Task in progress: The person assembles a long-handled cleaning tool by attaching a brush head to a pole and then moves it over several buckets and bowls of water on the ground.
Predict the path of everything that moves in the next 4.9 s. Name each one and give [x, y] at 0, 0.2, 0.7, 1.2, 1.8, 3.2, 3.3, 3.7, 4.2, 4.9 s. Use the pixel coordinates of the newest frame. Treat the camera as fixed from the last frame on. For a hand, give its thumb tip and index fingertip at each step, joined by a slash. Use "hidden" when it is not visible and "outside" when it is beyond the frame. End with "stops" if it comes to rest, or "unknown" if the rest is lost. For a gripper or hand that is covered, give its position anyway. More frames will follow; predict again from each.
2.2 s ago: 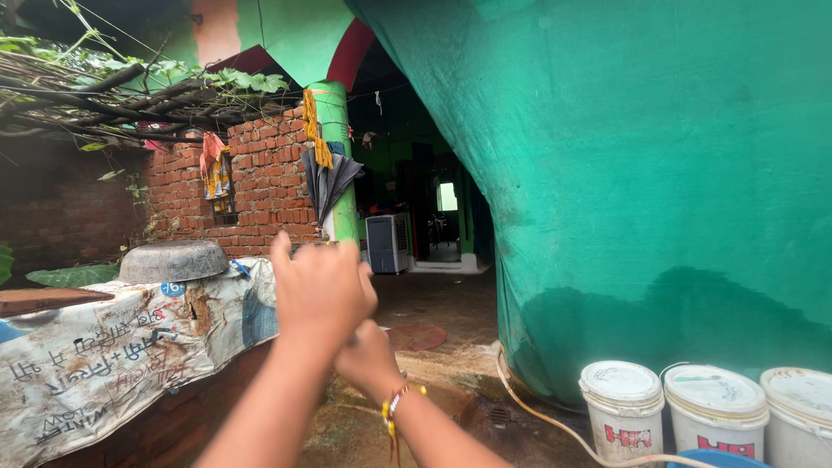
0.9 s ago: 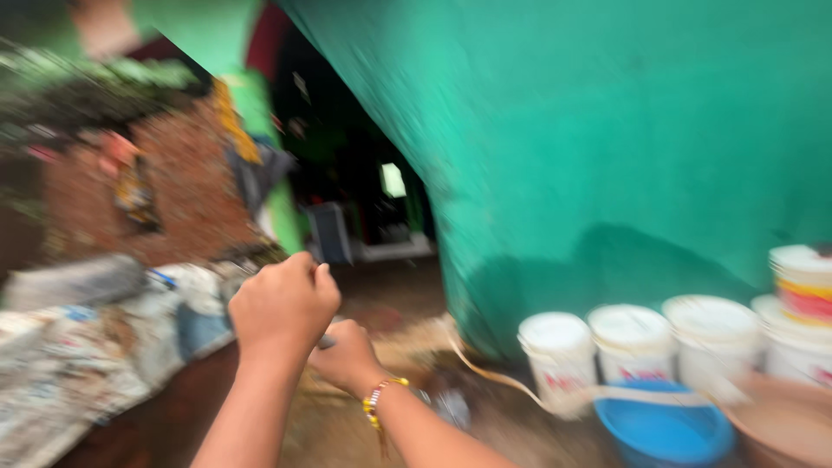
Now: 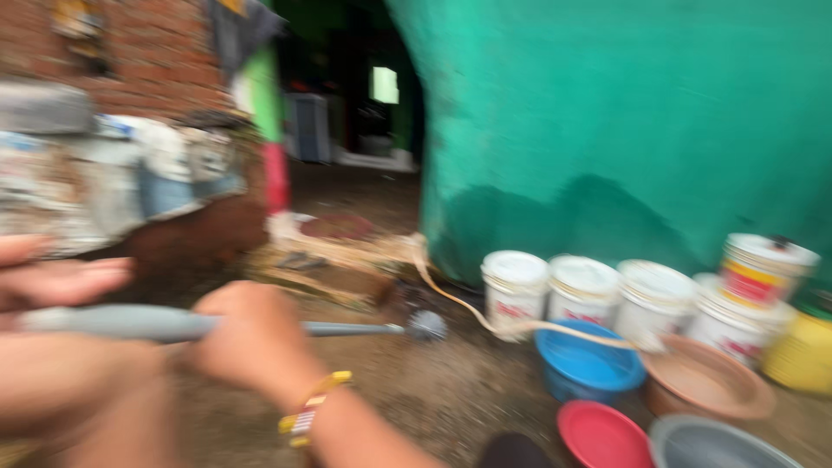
grey long-handled brush: [266, 326] [251, 330] outside [180, 349] [326, 334] [299, 305] [298, 303] [256, 310] [81, 318] [330, 301]
left hand: outside/[10, 263] [2, 256]/[82, 252] unknown
right hand: [193, 350]/[202, 348] [195, 339]/[213, 341] outside [53, 360]/[98, 363] [256, 351]/[268, 355] [232, 319]/[244, 295] [222, 329]/[235, 292] [171, 303]/[169, 276] outside [267, 302]/[274, 284]

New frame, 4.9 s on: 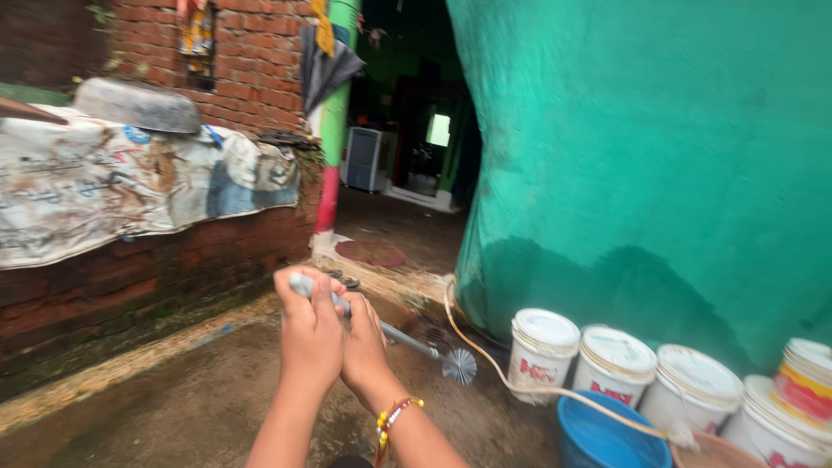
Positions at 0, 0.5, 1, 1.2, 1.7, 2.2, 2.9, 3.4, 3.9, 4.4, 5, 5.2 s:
grey long-handled brush: [383, 328] [429, 340] [395, 322] [417, 328] [468, 326] [532, 201] [614, 146] [511, 292] [476, 322] [463, 327] [480, 323] [502, 312]
left hand: [323, 281]/[317, 281] [377, 316]/[363, 310] [319, 232]/[296, 241] [345, 232]/[325, 237] [432, 270]/[416, 268] [579, 105]/[541, 117] outside [519, 218]/[507, 253] [459, 290]/[461, 315] [450, 304]/[454, 327] [484, 274]/[480, 311] [523, 236]/[513, 269]
right hand: [326, 319]/[334, 303] [374, 339]/[381, 325] [327, 300]/[333, 277] [354, 299]/[351, 282] [418, 304]/[420, 284] [504, 201]/[495, 192] [589, 70]/[528, 98] [479, 277]/[481, 249] [436, 339]/[450, 306] [427, 335]/[442, 313] [437, 315]/[464, 271] [443, 300]/[483, 244]

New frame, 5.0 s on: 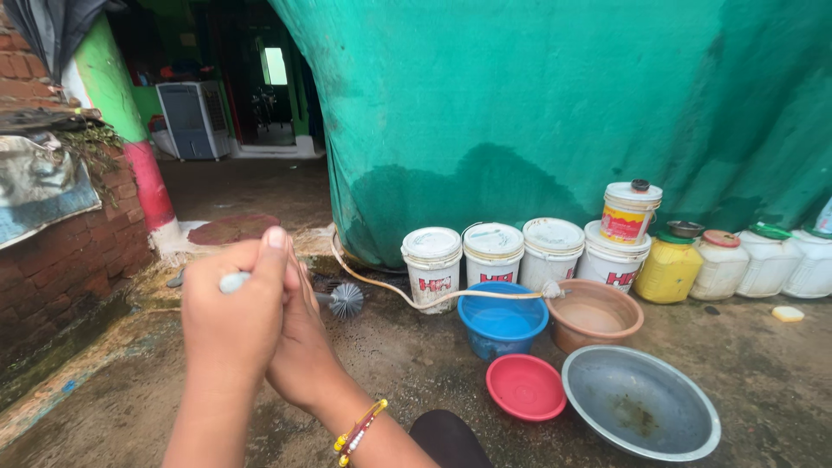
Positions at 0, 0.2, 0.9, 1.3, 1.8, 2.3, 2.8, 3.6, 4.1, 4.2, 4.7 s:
grey long-handled brush: [296, 294] [279, 285] [332, 265] [314, 257] [279, 239] [320, 266] [336, 277] [333, 277] [329, 281] [329, 281] [322, 288]
left hand: [278, 236]/[291, 280] [236, 183]/[265, 228] [321, 249]/[325, 242] [301, 238]/[302, 232] [293, 216]/[275, 197] [313, 259]/[334, 254] [326, 279]/[335, 269] [324, 230]/[340, 261] [343, 250]/[343, 276] [347, 253]/[348, 279] [356, 240]/[357, 274]
right hand: [236, 305]/[263, 238] [203, 293]/[249, 202] [306, 313]/[330, 251] [316, 277]/[311, 240] [273, 241]/[283, 217] [323, 271]/[333, 248] [350, 271]/[334, 267] [318, 233]/[306, 181] [315, 277]/[315, 244] [316, 282]/[319, 248] [325, 268]/[314, 218]

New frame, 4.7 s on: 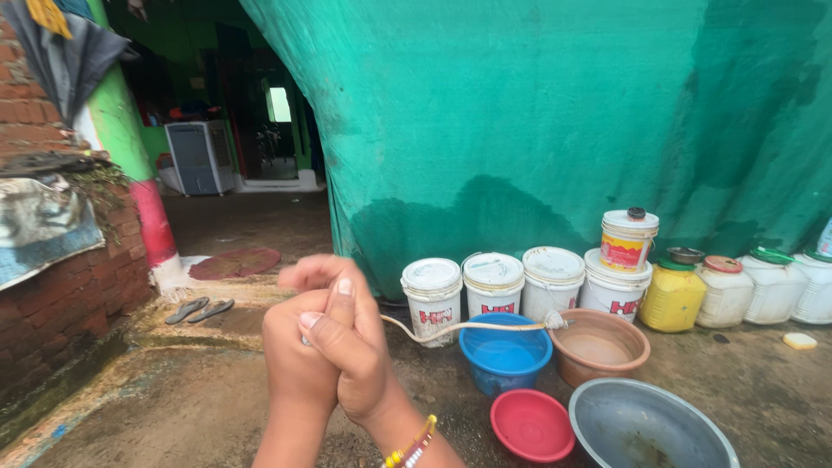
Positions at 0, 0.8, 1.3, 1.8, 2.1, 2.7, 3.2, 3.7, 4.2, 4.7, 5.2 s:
grey long-handled brush: [309, 339] [315, 361] [319, 373] [258, 321] [319, 340] [313, 359] [295, 339] [285, 330] [314, 338] [301, 351] [288, 357]
left hand: [345, 287]/[347, 320] [355, 308]/[353, 339] [348, 328]/[353, 352] [333, 230]/[352, 287] [362, 286]/[369, 306] [337, 350]/[341, 354] [336, 280]/[343, 294] [325, 275]/[330, 307] [337, 304]/[336, 315] [320, 311]/[321, 308] [324, 191]/[323, 248]
right hand: [309, 322]/[301, 267] [319, 346]/[317, 301] [315, 358]/[293, 332] [166, 347]/[152, 281] [315, 304]/[266, 310] [309, 369]/[278, 368] [294, 295]/[240, 299] [294, 281]/[226, 295] [316, 310]/[281, 316] [294, 321]/[278, 328] [176, 292]/[179, 224]

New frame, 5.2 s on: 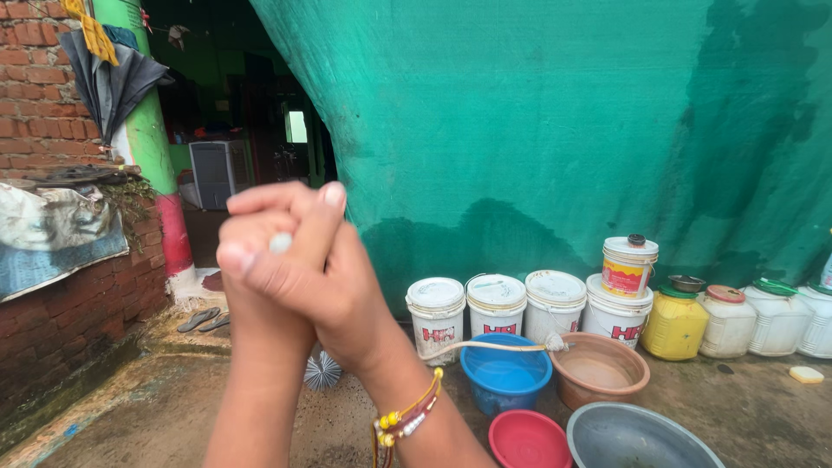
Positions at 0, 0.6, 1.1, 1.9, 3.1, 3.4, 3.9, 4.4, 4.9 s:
grey long-handled brush: [304, 312] [324, 339] [303, 285] [326, 322] [343, 293] [348, 284] [343, 331] [315, 290] [316, 297]
left hand: [336, 199]/[332, 241] [347, 308]/[339, 341] [341, 239]/[328, 278] [344, 289]/[343, 319] [368, 209]/[374, 247] [371, 208]/[371, 242] [350, 328]/[354, 347] [322, 206]/[324, 247] [316, 192]/[324, 224]
right hand: [244, 253]/[238, 216] [318, 341]/[304, 319] [289, 309]/[273, 238] [315, 325]/[307, 300] [309, 248]/[289, 242] [333, 232]/[320, 225] [333, 353]/[322, 337] [275, 229]/[267, 239] [283, 207]/[277, 218]

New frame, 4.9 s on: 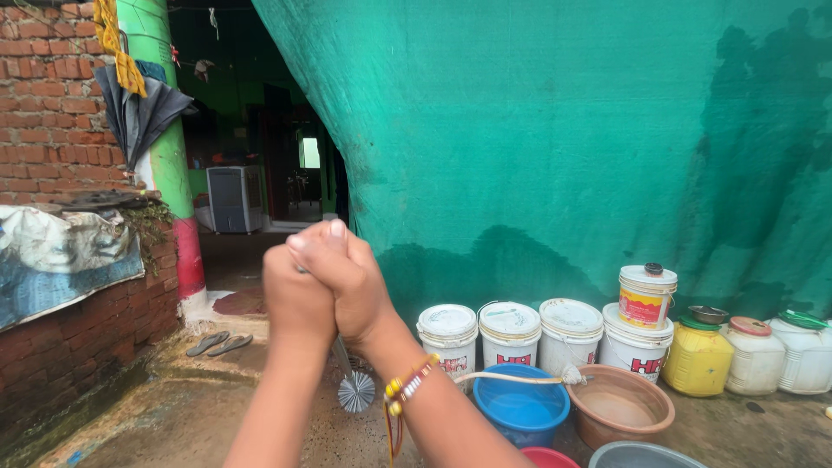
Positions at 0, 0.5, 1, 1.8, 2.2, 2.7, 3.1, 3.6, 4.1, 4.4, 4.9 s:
grey long-handled brush: [334, 338] [341, 379] [305, 361] [323, 302] [330, 341] [300, 234] outside [265, 76] [303, 219] [317, 270] [327, 295]
left hand: [338, 229]/[344, 261] [337, 375]/[347, 388] [318, 326]/[319, 350] [398, 245]/[383, 321] [348, 237]/[336, 279] [324, 22]/[294, 116] unknown
right hand: [305, 244]/[297, 255] [320, 395]/[313, 383] [309, 324]/[285, 329] [416, 297]/[319, 270] [361, 280]/[314, 268] [270, 217]/[264, 205] outside/[215, 7] [238, 58]/[234, 101] [276, 222]/[276, 230] [292, 258]/[289, 263] [289, 252]/[298, 258]

